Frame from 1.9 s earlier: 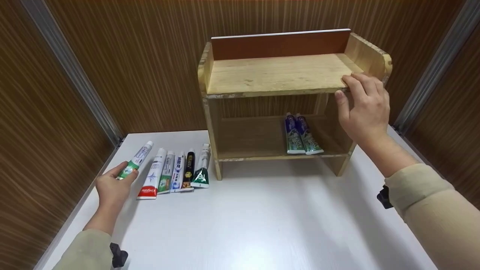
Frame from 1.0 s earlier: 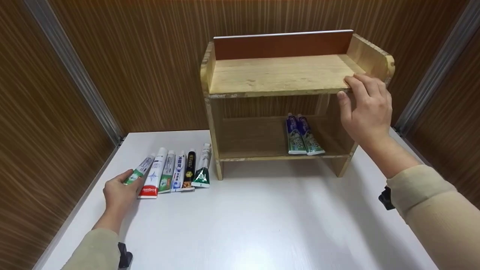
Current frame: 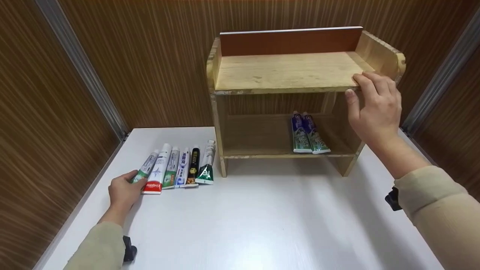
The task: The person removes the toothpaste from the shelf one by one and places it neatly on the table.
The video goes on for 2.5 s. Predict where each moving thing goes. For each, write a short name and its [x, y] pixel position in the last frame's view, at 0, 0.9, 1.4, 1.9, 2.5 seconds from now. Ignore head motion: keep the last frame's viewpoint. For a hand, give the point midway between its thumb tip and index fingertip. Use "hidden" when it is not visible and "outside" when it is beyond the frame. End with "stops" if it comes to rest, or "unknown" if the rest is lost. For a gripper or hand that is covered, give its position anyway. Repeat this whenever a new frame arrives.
left hand: [145, 173] [147, 174] [145, 172] [146, 167] [176, 167]

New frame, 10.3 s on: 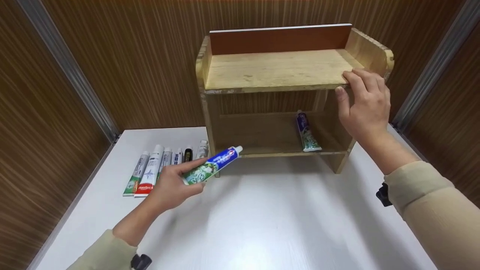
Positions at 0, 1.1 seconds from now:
blue and green toothpaste tube: [212, 166] [152, 167]
left hand: [211, 170] [151, 171]

